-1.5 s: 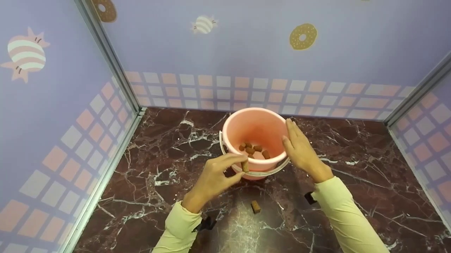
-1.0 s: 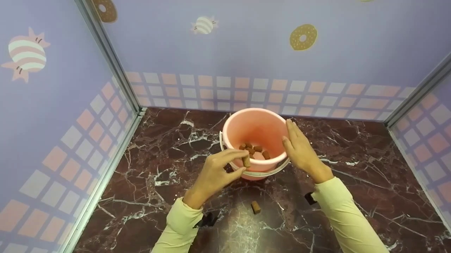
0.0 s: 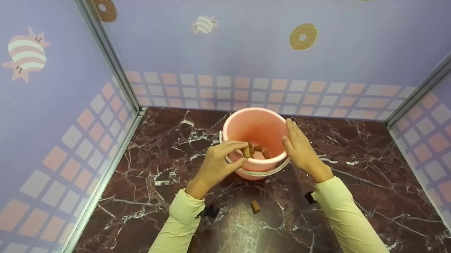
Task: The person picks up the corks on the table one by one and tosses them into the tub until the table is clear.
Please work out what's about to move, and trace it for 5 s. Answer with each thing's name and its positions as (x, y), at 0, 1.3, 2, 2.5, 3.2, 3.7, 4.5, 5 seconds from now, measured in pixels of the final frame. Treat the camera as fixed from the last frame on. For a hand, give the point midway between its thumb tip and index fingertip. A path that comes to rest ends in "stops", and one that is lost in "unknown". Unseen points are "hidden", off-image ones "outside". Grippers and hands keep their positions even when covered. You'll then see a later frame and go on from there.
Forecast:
left hand: (244, 150) (245, 146) (244, 146) (244, 145) (242, 152) (241, 158) (242, 168) (243, 173)

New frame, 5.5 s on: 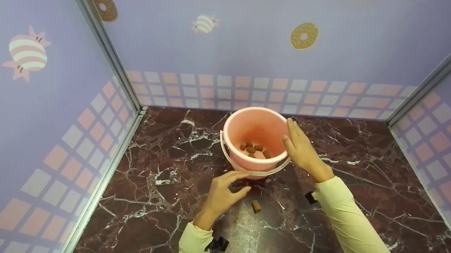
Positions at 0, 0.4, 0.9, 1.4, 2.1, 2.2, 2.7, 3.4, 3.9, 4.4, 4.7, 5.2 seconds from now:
left hand: (247, 178) (250, 182) (251, 185) (253, 189) (255, 193) (255, 194) (257, 197) (258, 201) stops

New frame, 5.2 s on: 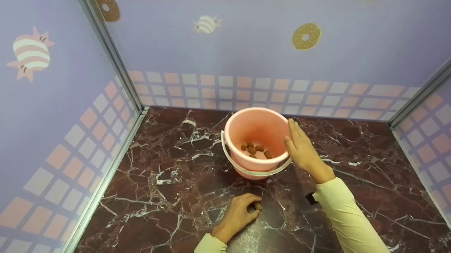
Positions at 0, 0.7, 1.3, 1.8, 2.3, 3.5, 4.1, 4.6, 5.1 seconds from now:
brown cork: (257, 206) (252, 194) (253, 186) (256, 180) (257, 173) (253, 153) (254, 150) (254, 149) hidden
left hand: (258, 201) (252, 189) (253, 182) (256, 177) (257, 169) (252, 150) (253, 146) stops

